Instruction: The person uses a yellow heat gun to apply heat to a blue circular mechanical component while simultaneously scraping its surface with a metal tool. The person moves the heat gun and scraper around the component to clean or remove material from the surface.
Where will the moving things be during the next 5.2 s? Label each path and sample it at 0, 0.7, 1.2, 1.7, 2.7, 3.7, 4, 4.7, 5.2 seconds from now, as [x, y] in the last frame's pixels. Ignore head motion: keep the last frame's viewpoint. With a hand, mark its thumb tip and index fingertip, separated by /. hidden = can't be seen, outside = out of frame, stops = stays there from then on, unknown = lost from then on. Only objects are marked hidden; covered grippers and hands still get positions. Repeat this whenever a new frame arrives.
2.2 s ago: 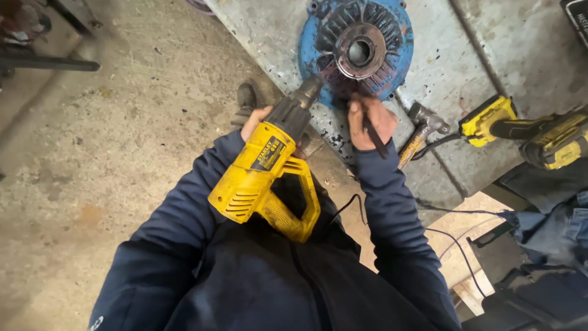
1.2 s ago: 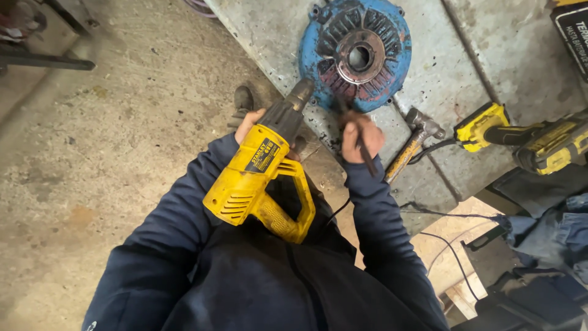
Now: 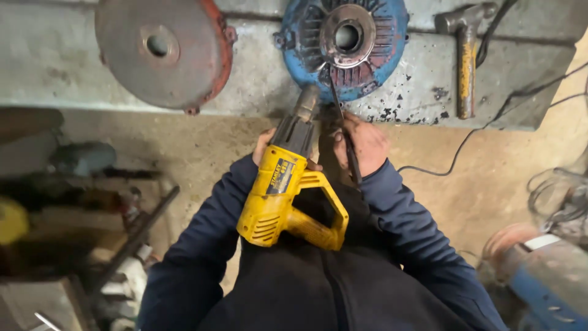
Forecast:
yellow heat gun: [278, 179] [275, 178] [275, 178] [283, 179] [282, 178] [282, 178] [281, 179] [288, 177] [288, 162]
dark-handled scraping knife: [345, 131] [339, 119] [352, 123] [357, 128] [361, 132] [359, 131] [361, 127] [368, 126] [370, 130]
left hand: [274, 128]/[309, 141] [275, 124]/[309, 139] [277, 123]/[311, 134] [282, 123]/[316, 134] [280, 121]/[316, 132] [279, 124]/[315, 133] [281, 123]/[315, 133] [288, 120]/[323, 134] [294, 106]/[326, 131]
right hand: [339, 136]/[340, 122] [336, 130]/[337, 118] [346, 131]/[347, 125] [353, 132]/[352, 129] [356, 138]/[354, 134] [355, 137]/[354, 132] [357, 132]/[357, 128] [363, 129]/[361, 126] [367, 138]/[366, 133]

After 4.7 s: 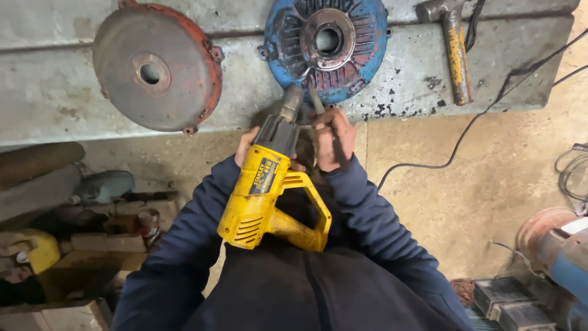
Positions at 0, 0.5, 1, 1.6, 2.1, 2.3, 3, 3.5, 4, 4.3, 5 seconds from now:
yellow heat gun: [261, 180] [260, 165] [245, 158] [242, 157] [238, 156] [237, 157] [242, 158] stops
dark-handled scraping knife: [326, 124] [330, 128] [343, 130] [331, 126] [335, 124] [333, 125] [341, 130] [338, 138] [342, 131] [337, 130] [360, 116]
left hand: [255, 125]/[293, 136] [261, 111]/[296, 133] [261, 98]/[293, 127] [253, 97]/[285, 136] [248, 95]/[280, 143] [246, 95]/[279, 141] [249, 94]/[281, 141] [245, 97]/[282, 141] stops
right hand: [321, 128]/[320, 125] [327, 136]/[327, 132] [335, 130]/[331, 126] [324, 123]/[324, 121] [333, 120]/[325, 116] [333, 122]/[325, 118] [334, 131]/[330, 126] [332, 143]/[333, 135] [333, 135]/[331, 133] [329, 133]/[327, 130] [354, 112]/[356, 102]

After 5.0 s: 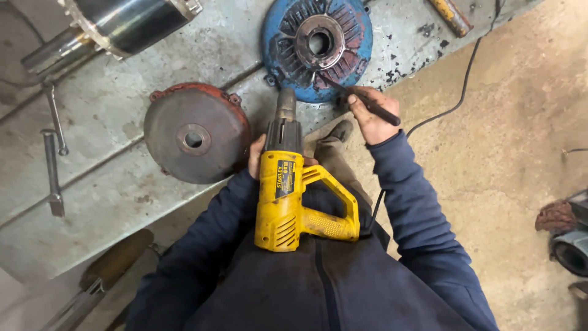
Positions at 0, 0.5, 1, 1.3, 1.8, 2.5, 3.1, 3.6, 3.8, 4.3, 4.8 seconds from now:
yellow heat gun: [281, 181] [288, 178] [296, 181] [299, 182] [295, 182] [292, 179] [295, 177] [287, 179] [286, 178] [287, 174] [287, 179]
dark-handled scraping knife: [360, 98] [358, 86] [349, 74] [314, 38] [325, 65] [382, 84] [339, 115] [351, 115] [397, 108] [387, 111] [335, 112]
left hand: [260, 130]/[305, 150] [261, 134]/[308, 143] [264, 142]/[309, 143] [265, 142]/[312, 144] [261, 143]/[305, 142] [262, 137]/[311, 145] [262, 135]/[305, 137] [254, 140]/[303, 141] [255, 138]/[302, 142] [260, 129]/[307, 142] [264, 134]/[309, 147]
right hand: [352, 98]/[351, 88] [348, 91]/[344, 79] [337, 79]/[334, 71] [309, 52]/[313, 47] [318, 72]/[322, 63] [379, 84]/[379, 82] [331, 121]/[335, 118] [343, 127]/[347, 119] [379, 118]/[385, 109] [378, 133]/[376, 113] [341, 124]/[340, 106]

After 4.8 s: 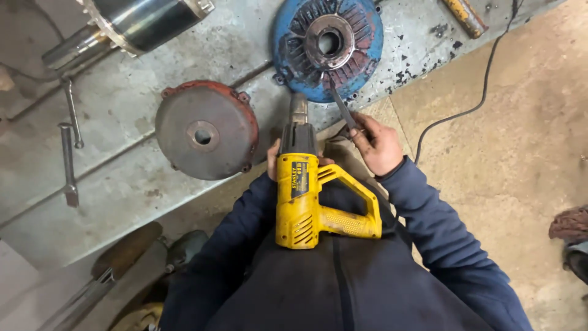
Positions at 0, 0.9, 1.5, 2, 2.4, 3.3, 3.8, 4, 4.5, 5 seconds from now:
dark-handled scraping knife: [348, 117] [384, 128] [423, 87] [421, 117] [423, 104] [349, 123] [330, 111] [329, 111] [339, 111] [331, 112]
left hand: [276, 137]/[320, 151] [273, 134]/[320, 153] [280, 128]/[321, 151] [285, 126]/[323, 144] [288, 125]/[328, 152] [284, 131]/[321, 147] [279, 131]/[319, 147] [279, 132]/[318, 150] [280, 132]/[320, 145] [283, 128]/[322, 153]
right hand: [354, 129]/[354, 112] [397, 134]/[390, 123] [417, 100]/[428, 90] [421, 126]/[426, 120] [427, 107]/[424, 104] [354, 139]/[353, 118] [340, 126]/[335, 108] [337, 124]/[333, 106] stops

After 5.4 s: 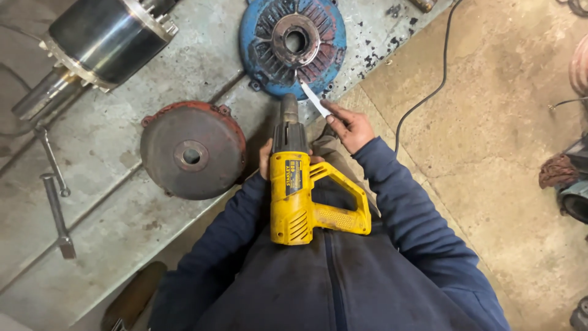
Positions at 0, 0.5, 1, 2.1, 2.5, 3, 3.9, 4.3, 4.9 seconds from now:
yellow heat gun: [290, 179] [293, 179] [288, 180] [288, 183] [286, 180] [291, 170] [283, 164] [280, 166] [277, 166]
dark-handled scraping knife: [324, 110] [314, 105] hidden [313, 106] [308, 107] [303, 107] [296, 98] [293, 78] [273, 83]
left hand: [266, 136]/[312, 151] [271, 136]/[314, 152] [264, 139]/[310, 151] [263, 145]/[301, 154] [266, 143]/[304, 156] [274, 132]/[299, 140] stops
right hand: [328, 120]/[322, 104] [323, 117]/[315, 103] [349, 120]/[345, 103] [327, 124]/[323, 104] [319, 124]/[314, 101] [314, 127]/[310, 104] [313, 118]/[302, 95] [311, 80]/[309, 75] [288, 85]/[297, 82]

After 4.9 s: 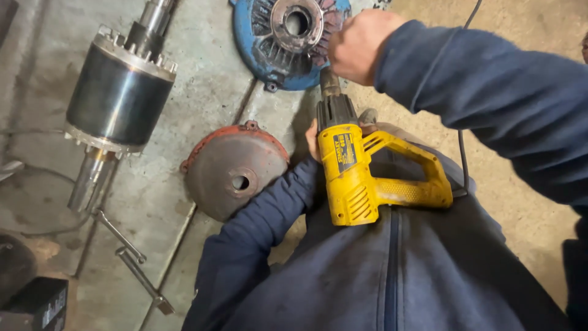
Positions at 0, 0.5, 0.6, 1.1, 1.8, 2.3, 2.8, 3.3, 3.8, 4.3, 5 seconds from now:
yellow heat gun: [343, 154] [344, 159] [345, 154] [353, 164] [356, 168] stops
dark-handled scraping knife: [327, 57] [327, 58] [331, 61] [369, 54] [377, 76] [372, 83] [375, 81] [371, 82] [372, 81] [367, 88] [373, 65]
left hand: [312, 117]/[364, 121] [315, 119]/[367, 125] [316, 119]/[365, 122] [325, 121]/[376, 132] [326, 125]/[377, 134] [326, 127]/[375, 134] stops
right hand: [346, 53]/[356, 47] [351, 61]/[360, 55] [355, 66]/[360, 59] [380, 61]/[376, 46] [383, 79]/[383, 76] [380, 86]/[379, 83] [381, 84]/[380, 79] [377, 84]/[376, 80] [377, 84]/[375, 80] [375, 91]/[374, 87] [382, 78]/[375, 64]

